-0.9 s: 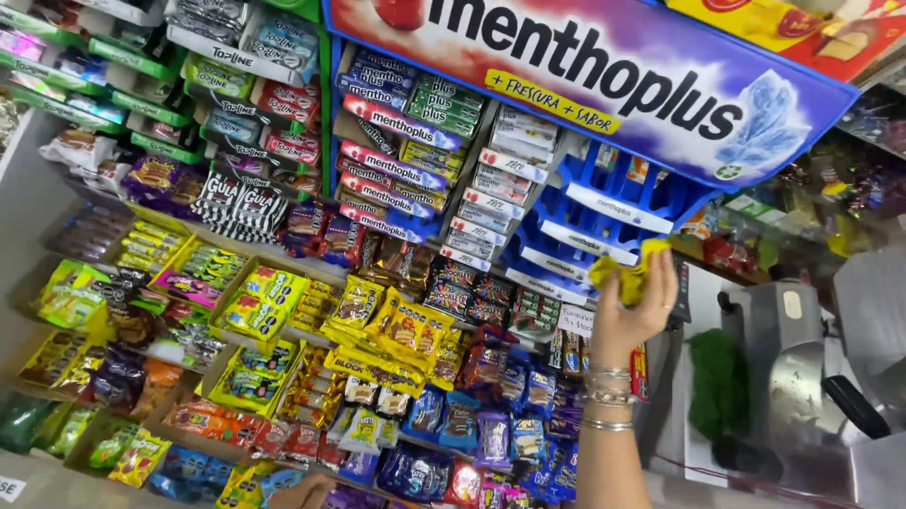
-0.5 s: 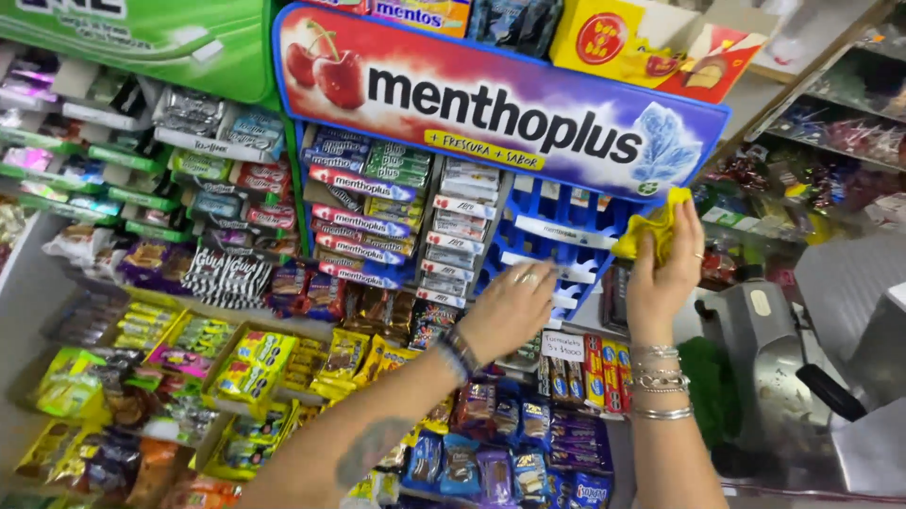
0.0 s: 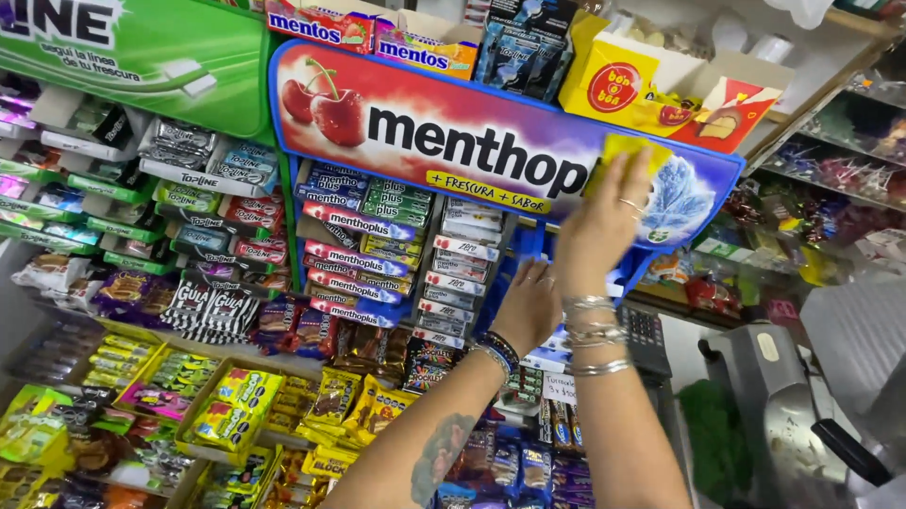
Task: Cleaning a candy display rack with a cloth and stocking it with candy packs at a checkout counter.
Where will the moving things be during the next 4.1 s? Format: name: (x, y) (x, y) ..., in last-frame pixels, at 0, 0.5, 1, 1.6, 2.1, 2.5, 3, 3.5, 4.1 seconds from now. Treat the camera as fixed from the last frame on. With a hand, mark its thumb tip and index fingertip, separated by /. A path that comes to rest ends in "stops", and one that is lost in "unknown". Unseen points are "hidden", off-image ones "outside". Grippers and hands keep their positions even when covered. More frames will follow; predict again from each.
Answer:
yellow cleaning cloth: (628, 158) (603, 164) (452, 93) (337, 122) (582, 230) (654, 406) outside outside outside
left hand: (561, 305)/(568, 274) (553, 306)/(556, 281) (537, 283)/(540, 264) (518, 294)/(523, 266) (556, 315)/(563, 282) (526, 297)/(557, 266) outside outside outside
right hand: (603, 198)/(616, 152) (575, 204)/(585, 156) (419, 149)/(429, 92) (364, 172)/(333, 141) (596, 260)/(570, 238) (677, 425)/(681, 389) outside outside outside

